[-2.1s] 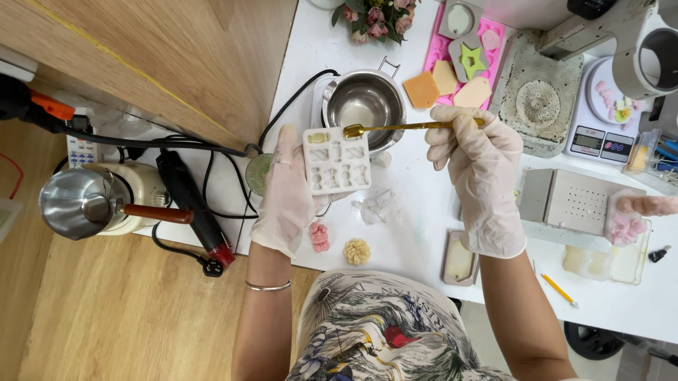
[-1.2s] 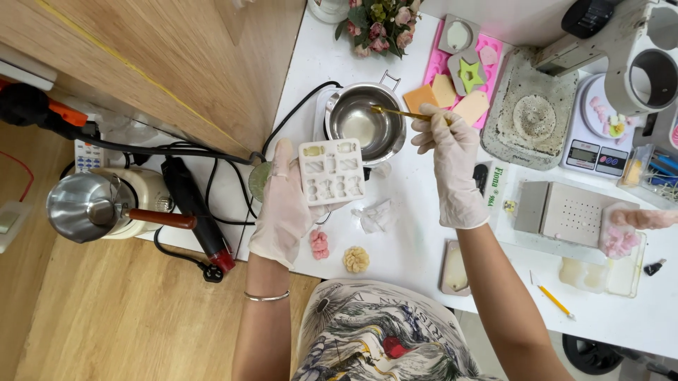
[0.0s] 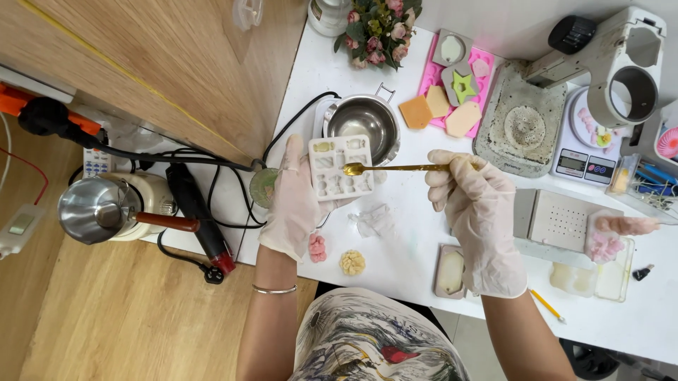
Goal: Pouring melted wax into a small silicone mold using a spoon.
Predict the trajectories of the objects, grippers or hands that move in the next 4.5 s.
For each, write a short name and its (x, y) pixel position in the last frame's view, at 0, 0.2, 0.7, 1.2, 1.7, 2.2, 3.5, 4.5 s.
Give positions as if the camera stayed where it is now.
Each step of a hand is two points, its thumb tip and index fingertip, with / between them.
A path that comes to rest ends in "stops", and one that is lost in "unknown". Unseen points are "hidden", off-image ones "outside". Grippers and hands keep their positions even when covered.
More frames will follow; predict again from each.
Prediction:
white square silicone mold: (341, 167) (349, 167) (361, 161) (352, 165) (345, 167) (334, 167) (325, 167) (339, 167)
long gold spoon: (408, 167) (398, 174) (400, 184) (436, 139) (394, 152) (417, 137) (396, 133) (411, 142)
left hand: (291, 137)/(340, 142) (296, 136)/(350, 140) (311, 127)/(364, 132) (299, 133)/(354, 137) (292, 138)/(339, 141) (282, 140)/(333, 143) (272, 141)/(321, 142) (286, 140)/(335, 141)
right hand: (462, 159)/(440, 159) (445, 165)/(422, 164) (437, 195)/(419, 182) (490, 140)/(465, 138) (420, 148)/(405, 147) (465, 134)/(445, 133) (422, 133)/(410, 131) (452, 142)/(436, 135)

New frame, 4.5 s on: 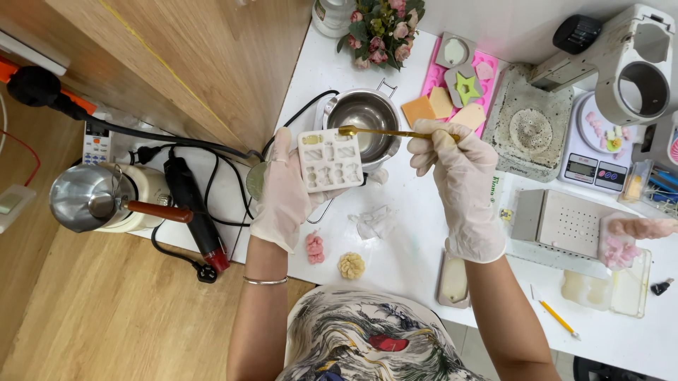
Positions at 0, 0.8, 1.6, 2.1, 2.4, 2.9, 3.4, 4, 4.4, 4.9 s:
white square silicone mold: (331, 160) (320, 159) (320, 163) (323, 162) (324, 162) (317, 162) (316, 165) (338, 158) (335, 157) (320, 160)
long gold spoon: (400, 133) (400, 127) (402, 127) (385, 139) (385, 142) (387, 128) (401, 133) (376, 168) (369, 177) (411, 118)
left hand: (278, 130)/(328, 134) (267, 132)/(317, 136) (269, 135)/(318, 138) (272, 133)/(322, 137) (275, 132)/(324, 136) (264, 136)/(312, 139) (263, 139)/(312, 142) (285, 130)/(335, 135) (282, 127)/(334, 134) (267, 134)/(319, 137)
right hand: (441, 132)/(425, 127) (424, 124)/(413, 121) (455, 119)/(434, 120) (419, 144)/(403, 136) (415, 150)/(403, 142) (415, 125)/(403, 124) (443, 126)/(426, 127) (418, 165)/(399, 160) (402, 186)/(385, 175) (446, 119)/(430, 116)

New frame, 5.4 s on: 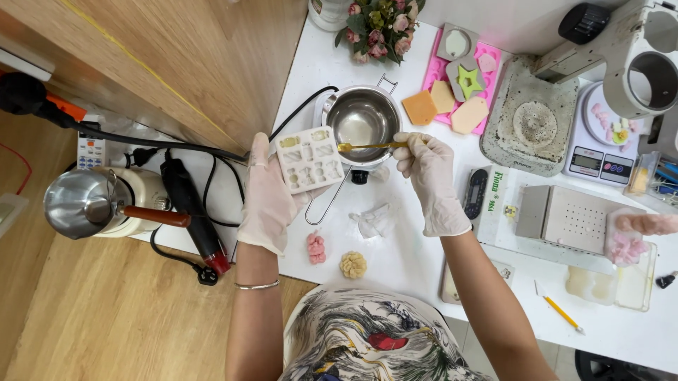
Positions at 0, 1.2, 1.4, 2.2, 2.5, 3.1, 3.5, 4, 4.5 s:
white square silicone mold: (310, 160) (327, 159) (327, 159) (307, 161) (310, 160) (323, 162) stops
long gold spoon: (379, 145) (383, 140) (387, 138) (380, 145) (394, 134) (384, 141) (381, 142) (398, 123) (392, 140)
left hand: (256, 135)/(309, 137) (275, 132)/(326, 134) (275, 133)/(325, 135) (254, 136)/(305, 136) (256, 133)/(309, 136) (271, 135)/(321, 137) stops
right hand: (415, 134)/(399, 139) (419, 148)/(404, 138) (425, 145)/(411, 136) (417, 131)/(401, 136) (441, 125)/(424, 129) (424, 142)/(406, 135) (418, 150)/(403, 141) (413, 125)/(405, 121) (430, 130)/(414, 136)

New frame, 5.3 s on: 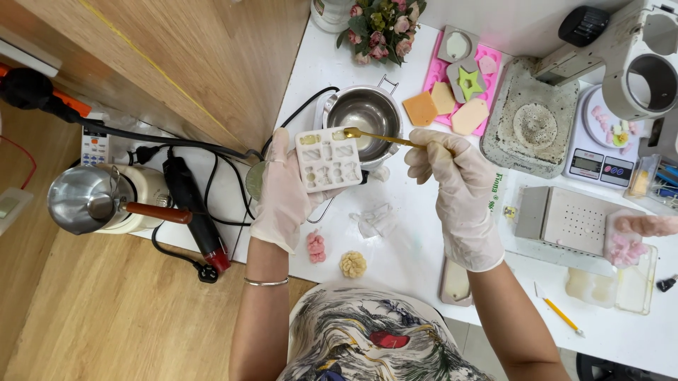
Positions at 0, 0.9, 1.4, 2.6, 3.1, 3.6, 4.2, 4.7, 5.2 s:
white square silicone mold: (329, 159) (315, 160) (316, 159) (325, 159) (314, 159) (320, 159) (325, 159) (318, 162) (311, 161)
long gold spoon: (398, 141) (389, 140) (400, 133) (411, 123) (387, 141) (399, 124) (385, 141) (412, 114) (381, 143)
left hand: (276, 132)/(326, 135) (262, 133)/(311, 135) (264, 133)/(313, 137) (273, 132)/(323, 135) (261, 133)/(311, 136) (266, 133)/(317, 137) (273, 133)/(325, 136) (265, 137)/(316, 138) (258, 136)/(308, 137)
right hand: (435, 147)/(420, 139) (420, 134)/(405, 135) (449, 125)/(431, 128) (452, 130)/(436, 122) (421, 128)/(407, 132) (450, 115)/(432, 118) (415, 150)/(401, 139) (447, 114)/(431, 111) (415, 133)/(400, 137)

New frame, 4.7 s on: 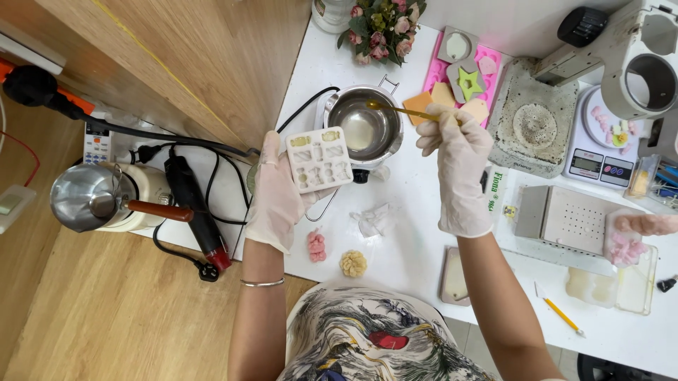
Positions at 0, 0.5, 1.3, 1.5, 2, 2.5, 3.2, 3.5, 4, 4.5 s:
long gold spoon: (414, 113) (383, 143) (372, 164) (364, 172) (352, 177) (418, 120) (388, 142) (396, 128) (381, 140) (413, 117)
right hand: (449, 113)/(433, 110) (417, 132)/(402, 136) (413, 160)/(394, 159) (400, 177)/(383, 169) (390, 200)/(374, 182) (445, 121)/(432, 117) (430, 135)/(414, 139) (450, 125)/(428, 125) (413, 154)/(400, 142) (453, 119)/(436, 114)

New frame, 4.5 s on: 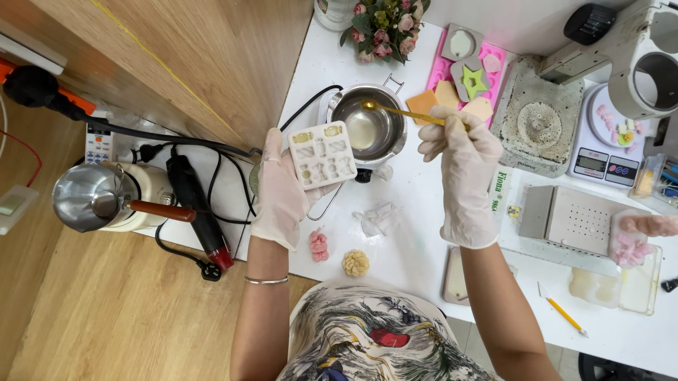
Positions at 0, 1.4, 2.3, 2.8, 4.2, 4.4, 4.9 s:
long gold spoon: (414, 115) (390, 135) (404, 116) (383, 145) (383, 142) (390, 138) (394, 135)
right hand: (455, 116)/(438, 112) (429, 139)/(411, 132) (437, 117)/(424, 114) (420, 133)/(404, 139) (411, 161)/(401, 144) (428, 154)/(417, 141) (424, 129)/(411, 130)

